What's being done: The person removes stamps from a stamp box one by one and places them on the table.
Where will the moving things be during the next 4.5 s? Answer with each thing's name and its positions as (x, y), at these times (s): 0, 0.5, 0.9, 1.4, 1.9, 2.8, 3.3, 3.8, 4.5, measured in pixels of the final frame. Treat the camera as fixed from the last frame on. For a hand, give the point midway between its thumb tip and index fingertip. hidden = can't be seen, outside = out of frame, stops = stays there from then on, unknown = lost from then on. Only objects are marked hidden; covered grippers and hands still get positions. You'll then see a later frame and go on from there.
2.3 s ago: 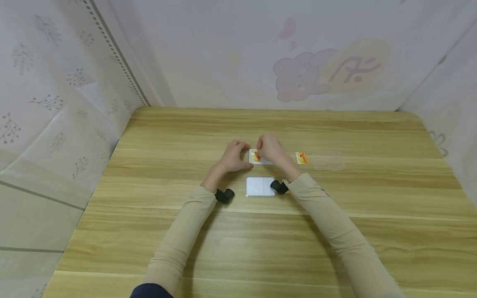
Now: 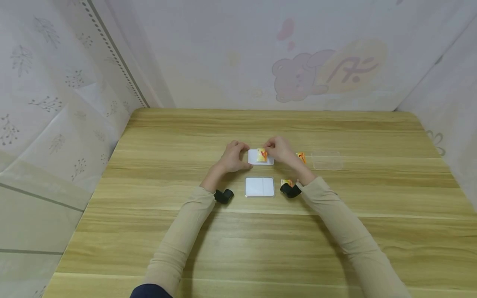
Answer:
yellow and orange stamp: (262, 155) (270, 154) (275, 154) (282, 155) (285, 156) stops
left hand: (244, 158) (244, 158) (245, 158) (245, 157) (245, 157) (245, 157) (245, 154) (265, 147) (291, 150)
right hand: (259, 150) (268, 149) (272, 149) (280, 149) (284, 152) (284, 154) (286, 148) (297, 146) (317, 151)

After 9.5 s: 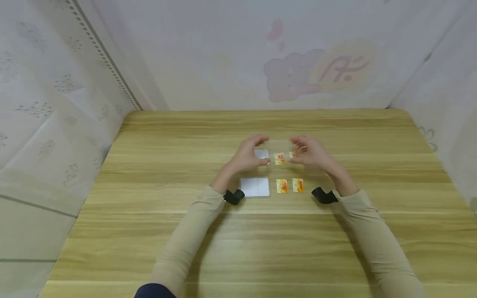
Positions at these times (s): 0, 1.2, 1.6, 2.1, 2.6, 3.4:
clear plastic box lid: (279, 151) (258, 155) stops
left hand: (264, 149) (243, 153) (240, 155) stops
right hand: (285, 151) (263, 154) (260, 156) stops

